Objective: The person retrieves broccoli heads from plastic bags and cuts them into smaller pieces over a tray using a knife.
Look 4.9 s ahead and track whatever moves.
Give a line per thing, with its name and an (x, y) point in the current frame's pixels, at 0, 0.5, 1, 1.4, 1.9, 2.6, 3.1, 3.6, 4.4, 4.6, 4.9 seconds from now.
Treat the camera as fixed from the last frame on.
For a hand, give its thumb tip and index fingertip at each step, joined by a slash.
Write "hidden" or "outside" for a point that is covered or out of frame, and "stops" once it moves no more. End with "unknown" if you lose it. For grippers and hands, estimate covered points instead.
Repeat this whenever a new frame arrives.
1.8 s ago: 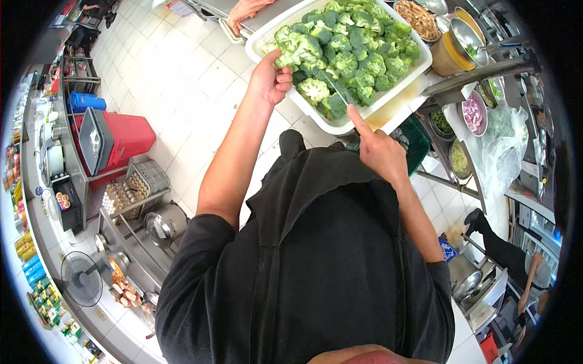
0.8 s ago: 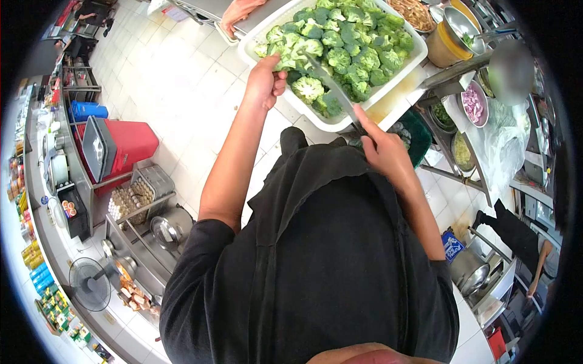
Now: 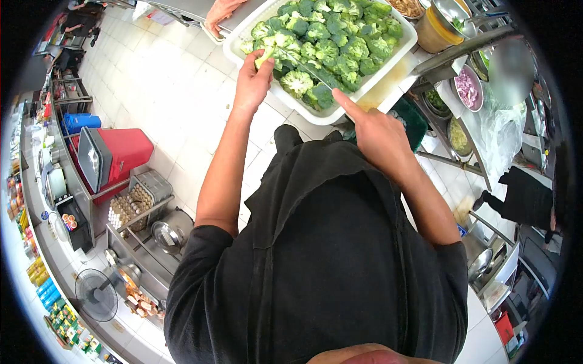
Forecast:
large kitchen knife with black handle: (332, 89) (353, 95) (336, 100) (331, 93) (320, 81) (355, 91) (332, 91) (319, 82) (314, 76) (342, 84) (321, 90)
partly cut broccoli head: (272, 53) (274, 51) (274, 55) (270, 55) (270, 52) (277, 53) (266, 52) (264, 51) (260, 51) (259, 48) (257, 55)
left hand: (273, 59)/(267, 54) (263, 58)/(255, 53) (252, 54)/(263, 59) (250, 51)/(263, 58) (253, 50)/(261, 61) (283, 69)/(264, 46) (250, 49)/(254, 47) (249, 44)/(254, 49) (251, 45)/(256, 48) (249, 48)/(250, 50) (243, 53)/(247, 58)
right hand: (363, 125)/(338, 91) (371, 126)/(364, 88) (360, 134)/(342, 103) (356, 130)/(337, 99) (351, 118)/(325, 83) (371, 125)/(365, 87) (355, 126)/(341, 94) (342, 117)/(324, 84) (342, 108)/(321, 78) (357, 115)/(347, 81) (348, 123)/(332, 91)

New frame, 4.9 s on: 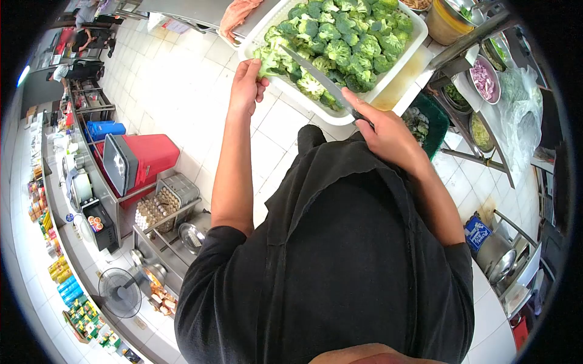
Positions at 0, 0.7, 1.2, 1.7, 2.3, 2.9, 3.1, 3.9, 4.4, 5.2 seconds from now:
large kitchen knife with black handle: (334, 91) (311, 85) (321, 90) (434, 143) (478, 190) (490, 210) (491, 219) (514, 216) (513, 206) (516, 198)
partly cut broccoli head: (271, 60) (256, 66) (250, 70) (266, 58) (448, 112) hidden hidden hidden hidden hidden
left hand: (257, 59)/(262, 63) (247, 66)/(251, 66) (237, 74)/(245, 70) (244, 60)/(254, 53) (438, 127)/(442, 101) (443, 154)/(448, 142) (464, 148)/(468, 140) (528, 142)/(529, 136) (538, 113)/(544, 108) (537, 103)/(539, 96)
right hand: (363, 122)/(345, 91) (329, 98)/(305, 71) (339, 109)/(324, 76) (422, 166)/(445, 143) (467, 204)/(486, 190) (482, 222)/(496, 211) (479, 233)/(494, 223) (504, 227)/(515, 221) (505, 218)/(514, 210) (507, 214)/(516, 205)

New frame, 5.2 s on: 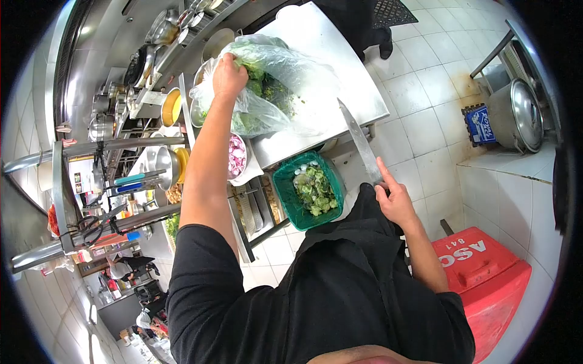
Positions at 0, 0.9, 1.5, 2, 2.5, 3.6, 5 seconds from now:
large kitchen knife with black handle: (367, 157) (357, 149) (291, 223) (219, 263) (203, 290) (200, 302) (205, 294)
large whole broccoli head: (249, 71) (240, 162) (184, 268) (183, 289) (188, 283) stops
left hand: (242, 65)/(233, 57) (220, 165)/(223, 163) (178, 277)/(183, 274) (184, 297)/(186, 294) (186, 289)/(191, 288) stops
right hand: (379, 188)/(380, 158) (361, 176)/(366, 146) (294, 241)/(299, 217) (238, 274)/(221, 259) (218, 291)/(201, 288) (213, 313)/(200, 305) (214, 300)/(202, 291)

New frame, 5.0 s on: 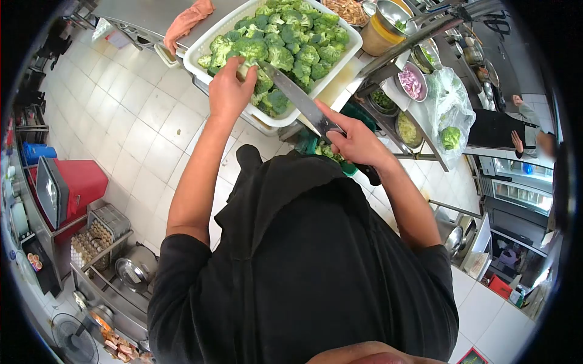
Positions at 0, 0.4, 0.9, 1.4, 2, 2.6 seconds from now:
large kitchen knife with black handle: (312, 112) (320, 107) (312, 104) (296, 92) (319, 102) (331, 107)
large whole broccoli head: (251, 56) (260, 57) (263, 59) (253, 55) (255, 63) (249, 65)
left hand: (257, 69)/(244, 63) (262, 72)/(247, 61) (265, 75)/(251, 65) (256, 69)/(243, 63) (251, 69)/(238, 64) (238, 74)/(229, 68)
right hand: (333, 138)/(318, 104) (355, 148)/(338, 115) (348, 143)/(322, 113) (334, 127)/(306, 95) (340, 135)/(330, 101) (347, 143)/(341, 109)

